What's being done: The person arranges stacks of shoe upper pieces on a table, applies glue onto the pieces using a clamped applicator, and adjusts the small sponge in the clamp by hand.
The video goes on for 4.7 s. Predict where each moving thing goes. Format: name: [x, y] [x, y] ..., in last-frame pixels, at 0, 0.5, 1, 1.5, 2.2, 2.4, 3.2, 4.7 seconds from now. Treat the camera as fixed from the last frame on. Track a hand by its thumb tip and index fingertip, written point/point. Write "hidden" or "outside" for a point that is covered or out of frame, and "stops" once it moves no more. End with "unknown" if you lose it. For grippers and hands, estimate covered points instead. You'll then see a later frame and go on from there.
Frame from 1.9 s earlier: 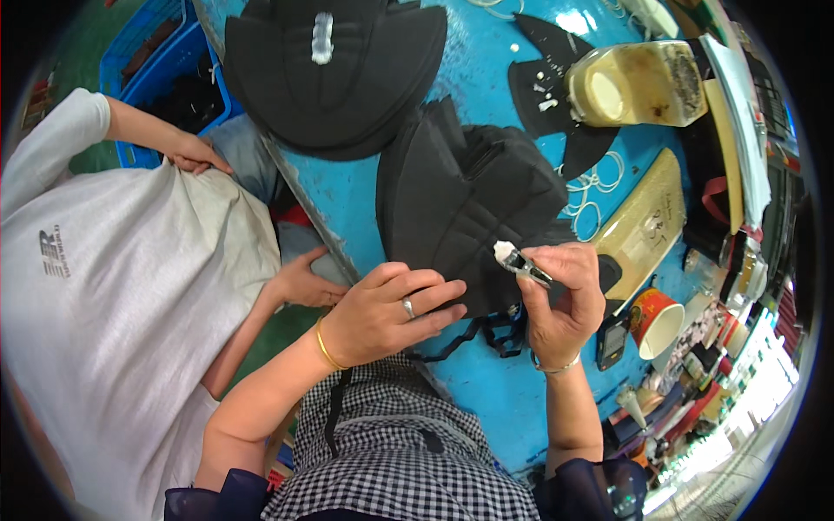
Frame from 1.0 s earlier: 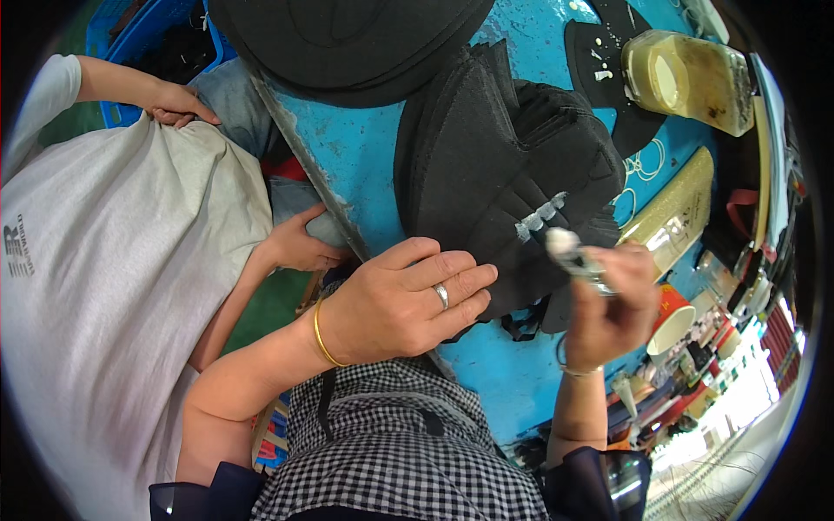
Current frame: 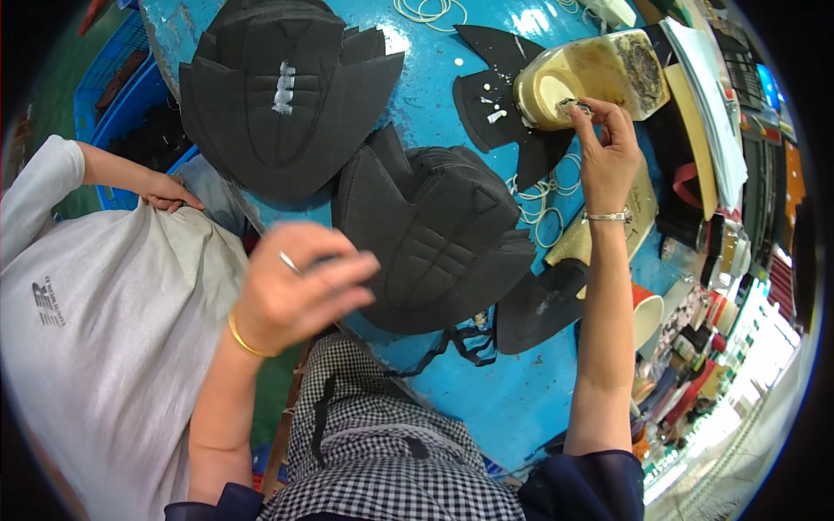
metal clamp: [580, 108] [592, 186] [465, 271] [454, 292] [468, 272] [493, 266] [600, 193] [475, 283]
small white sponge: [562, 108] [562, 177] [444, 260] [441, 270] [449, 255] [471, 252] [577, 179] [450, 271]
black shoe upper piece: [430, 247] [430, 247] [430, 247] [430, 247] [430, 247] [430, 247] [431, 255] [294, 133]
left hand: [354, 293]/[368, 260] [395, 328]/[419, 317] [398, 330]/[416, 321] [397, 332]/[416, 321] [397, 329]/[414, 322] [400, 327]/[416, 319] [395, 328]/[422, 315] [405, 330]/[422, 320]
right hand: [580, 111]/[589, 106] [585, 190]/[592, 176] [456, 281]/[471, 267] [447, 300]/[459, 288] [467, 278]/[479, 266] [479, 273]/[496, 261] [606, 202]/[611, 190] [463, 290]/[480, 274]

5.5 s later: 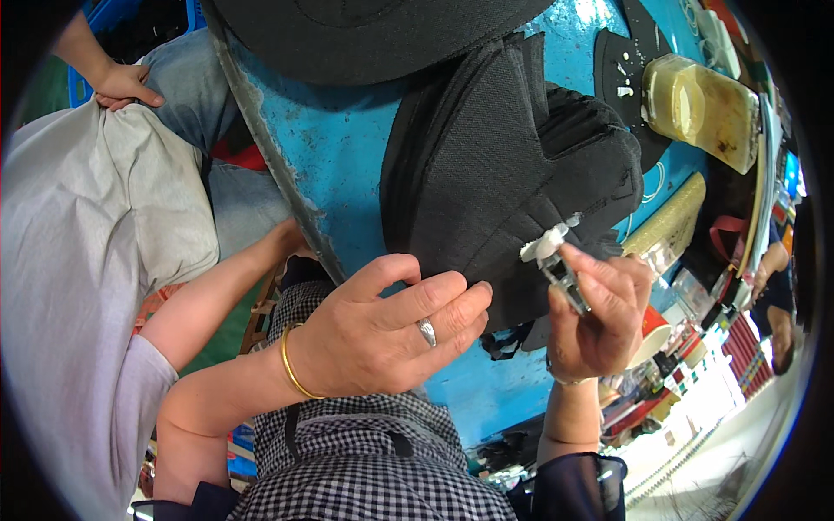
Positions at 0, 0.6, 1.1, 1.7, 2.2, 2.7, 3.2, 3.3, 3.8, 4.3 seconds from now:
metal clamp: [562, 277] [591, 252] [705, 296] [554, 286] [549, 280] [700, 292] [606, 282] [588, 283] [694, 117] [708, 196]
small white sponge: [549, 245] [573, 224] [688, 280] [531, 256] [538, 245] [689, 286] [576, 259] [558, 259] [679, 109] [691, 171]
black shoe upper piece: [524, 224] [524, 224] [541, 212] outside outside outside hidden hidden hidden hidden
black shoe upper piece: hidden hidden hidden [525, 219] [525, 219] [580, 305] outside stops
left hand: [452, 327]/[475, 319] [460, 335]/[471, 317] [444, 377]/[505, 380] [451, 332]/[477, 320] [450, 323]/[468, 315] [482, 420]/[530, 415] [411, 318]/[454, 292] [437, 350]/[473, 341] [438, 328]/[475, 326] [451, 329]/[482, 323]
right hand: [539, 287]/[582, 280] [577, 258]/[612, 253] [714, 318]/[708, 289] [536, 285]/[576, 275] [529, 287]/[569, 277] [709, 315]/[703, 286] [598, 289]/[624, 276] [596, 292]/[623, 279] [694, 124]/[704, 119] [695, 204]/[707, 196]

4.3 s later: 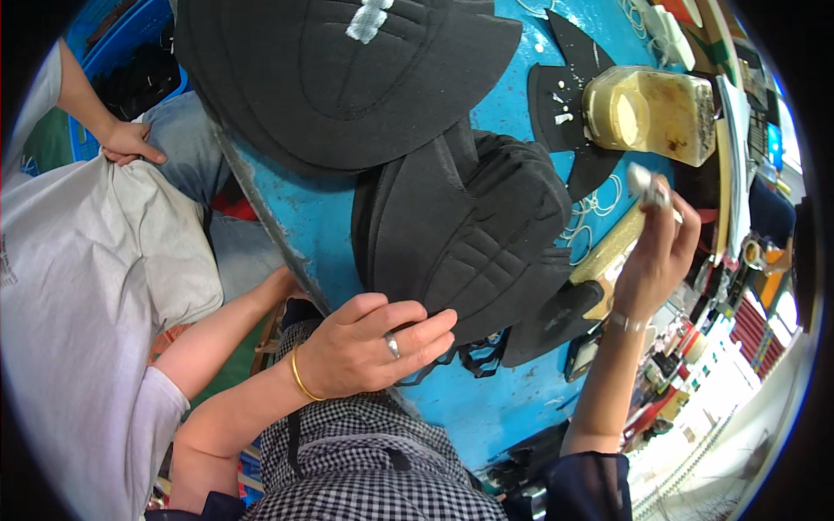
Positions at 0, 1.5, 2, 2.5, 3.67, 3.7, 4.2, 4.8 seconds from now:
metal clamp: [658, 197] [624, 282] [553, 296] [531, 262] [508, 447] [510, 461] [463, 456] [540, 347]
small white sponge: [639, 177] [603, 266] [524, 281] [510, 243] [467, 459] [466, 471] [429, 454] [518, 337]
black shoe upper piece: [476, 254] [477, 268] [330, 94] stops
left hand: [424, 347]/[450, 340] [448, 370]/[474, 354] [372, 273]/[386, 240] [417, 342]/[445, 330] [415, 454]/[419, 444] [416, 457]/[419, 447] [409, 488]/[412, 481] [413, 508]/[412, 501]
right hand: [645, 207]/[658, 197] [640, 301]/[643, 280] [548, 307]/[571, 292] [511, 266]/[541, 255] [545, 448]/[507, 434] [541, 462]/[504, 449] [491, 456]/[466, 446] [554, 359]/[541, 351]

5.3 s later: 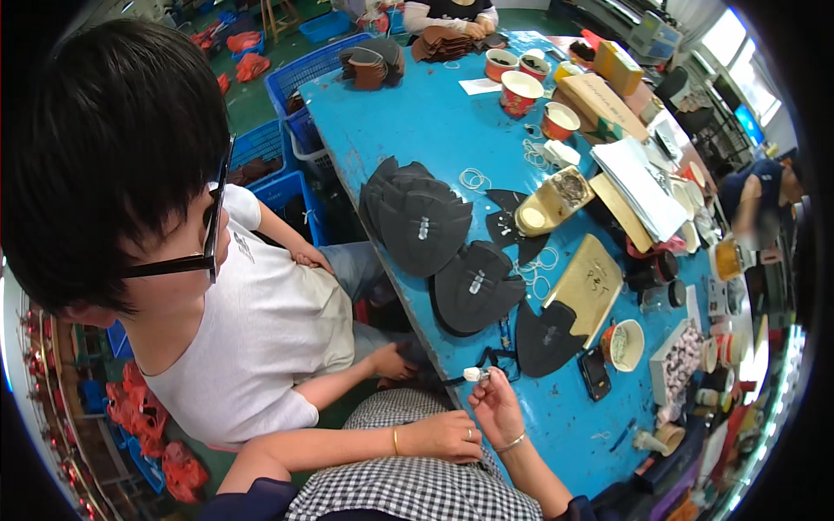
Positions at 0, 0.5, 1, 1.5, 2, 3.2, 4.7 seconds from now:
metal clamp: [485, 375] [464, 377] [458, 380] [490, 343] [482, 370] [523, 367] [520, 404]
small white sponge: [472, 374] [450, 375] [444, 378] [477, 340] [469, 367] [513, 360] [530, 391]
left hand: [472, 458]/[479, 453] [470, 452]/[478, 450] [473, 453]/[475, 449] [473, 448]/[477, 440] [477, 452]/[481, 447] [478, 448]/[490, 446] [527, 408]/[534, 383]
right hand: [496, 372]/[491, 372] [475, 374]/[471, 376] [470, 377]/[464, 374] [499, 344]/[496, 347] [493, 368]/[489, 368] [535, 368]/[528, 367] [518, 407]/[490, 401]

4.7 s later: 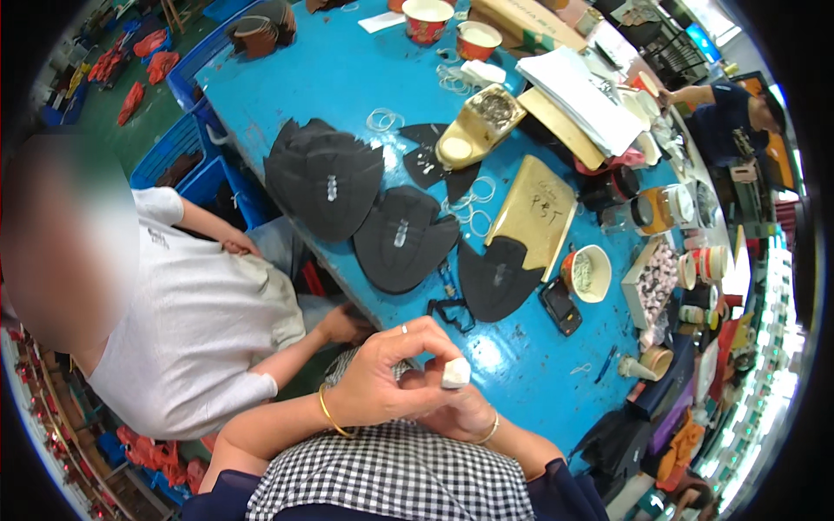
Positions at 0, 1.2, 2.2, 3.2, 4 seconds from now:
metal clamp: [450, 384] [424, 382] [342, 411] [539, 358] hidden
small white sponge: [456, 371] [428, 369] [316, 410] [538, 367] [563, 241]
left hand: [452, 395]/[456, 363] [424, 400]/[406, 378] [322, 430]/[320, 406] [542, 362]/[541, 366] [508, 407]/[510, 409]
right hand: [444, 392]/[416, 383] [421, 386]/[397, 387] [341, 415]/[335, 403] [529, 363]/[532, 355] [513, 430]/[528, 410]

